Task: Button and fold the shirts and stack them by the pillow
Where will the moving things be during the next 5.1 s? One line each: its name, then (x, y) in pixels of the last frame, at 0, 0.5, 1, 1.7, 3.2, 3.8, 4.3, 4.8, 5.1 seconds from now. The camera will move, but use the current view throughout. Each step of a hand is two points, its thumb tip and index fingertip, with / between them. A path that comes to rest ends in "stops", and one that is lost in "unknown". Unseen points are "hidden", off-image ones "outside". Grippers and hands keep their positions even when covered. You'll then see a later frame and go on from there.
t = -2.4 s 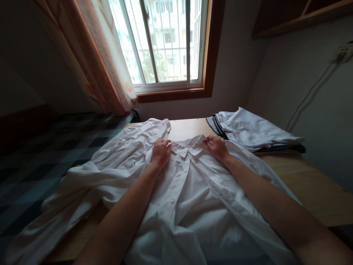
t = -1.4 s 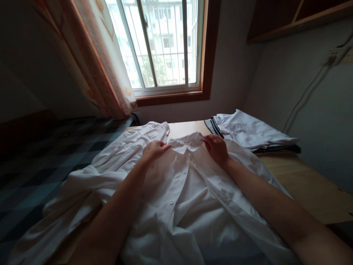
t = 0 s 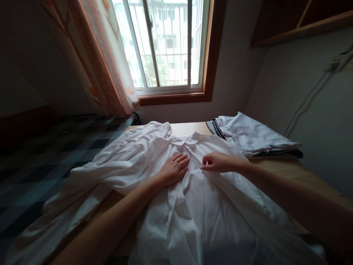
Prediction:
left hand: (188, 168)/(191, 160) (196, 169)/(195, 159) (185, 166)/(187, 161) (195, 170)/(192, 157) (180, 163)/(180, 152) (170, 166)/(173, 158) (171, 167)/(175, 160) (178, 164)/(179, 156) (178, 164)/(179, 155)
right hand: (201, 170)/(205, 170) (208, 152)/(214, 157) (188, 178)/(195, 185) (213, 160)/(211, 151) (191, 167)/(182, 163) (197, 164)/(189, 165) (196, 165)/(189, 165) (189, 173)/(183, 174) (194, 171)/(189, 173)

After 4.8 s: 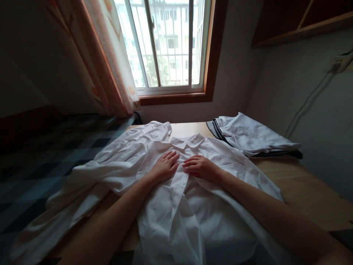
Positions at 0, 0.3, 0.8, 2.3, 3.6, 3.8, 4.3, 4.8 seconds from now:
left hand: (178, 164)/(179, 156) (178, 164)/(179, 155) (182, 162)/(182, 158) (188, 163)/(188, 155) (188, 163)/(191, 154) (188, 163)/(190, 155) (186, 162)/(187, 162) (188, 164)/(192, 159)
right hand: (188, 172)/(182, 173) (192, 170)/(188, 172) (198, 167)/(192, 169) (194, 167)/(196, 171) (194, 165)/(189, 166) (192, 165)/(190, 167) (195, 161)/(193, 162) (188, 162)/(195, 161)

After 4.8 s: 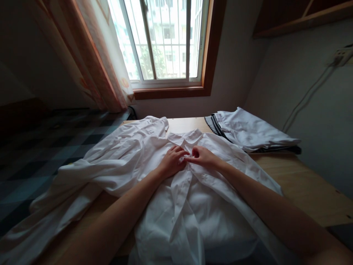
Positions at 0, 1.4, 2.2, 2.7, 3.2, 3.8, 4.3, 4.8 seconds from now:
left hand: (185, 161)/(190, 156) (188, 158)/(186, 158) stops

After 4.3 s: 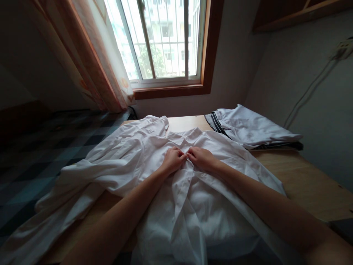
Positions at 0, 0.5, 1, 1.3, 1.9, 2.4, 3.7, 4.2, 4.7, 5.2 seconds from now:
left hand: (186, 155)/(186, 158) (185, 154)/(185, 159) (187, 156)/(186, 159) (188, 157)/(185, 159) (187, 156)/(191, 150) (186, 157)/(190, 149) (188, 157)/(188, 147) (176, 152)/(174, 145) (176, 147)/(173, 146) (173, 146)/(170, 141)
right hand: (188, 155)/(188, 157) (188, 154)/(188, 156) (188, 154)/(189, 158) (188, 154)/(188, 158) (194, 159)/(198, 160) (193, 175)/(198, 178) (193, 157)/(192, 148) (201, 153)/(202, 144) (199, 144)/(200, 140) (198, 141)/(200, 135)

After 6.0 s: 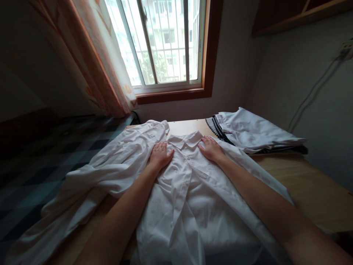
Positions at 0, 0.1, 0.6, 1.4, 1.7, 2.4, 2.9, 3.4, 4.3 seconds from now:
white button-up collared shirt: (192, 191) (192, 191) (192, 189) (188, 180) (189, 176) (191, 178) stops
left hand: (172, 150)/(166, 144) (169, 149)/(165, 144) (164, 143)/(162, 142) (152, 110)/(151, 110) (158, 125)/(157, 118) (181, 156)/(183, 153) (183, 157)/(183, 158) (183, 157)/(181, 157) (185, 155)/(184, 158)
right hand: (199, 145)/(202, 139) (202, 144)/(203, 139) (209, 140)/(210, 135) (210, 107)/(208, 106) (204, 119)/(200, 115) (193, 157)/(196, 157) (191, 157)/(187, 158) (188, 153)/(186, 154) (188, 153)/(188, 154)

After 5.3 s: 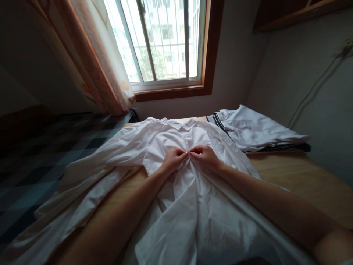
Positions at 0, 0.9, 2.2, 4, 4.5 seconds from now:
white button-up collared shirt: (193, 177) (193, 178) (194, 178) (192, 179) (191, 169)
left hand: (188, 153)/(186, 158) (186, 151)/(187, 157) (186, 153)/(187, 157) (157, 155)/(151, 160) unknown
right hand: (190, 154)/(188, 155) (190, 153)/(188, 155) (188, 152)/(190, 158) (213, 146)/(213, 148) (215, 141)/(216, 140)

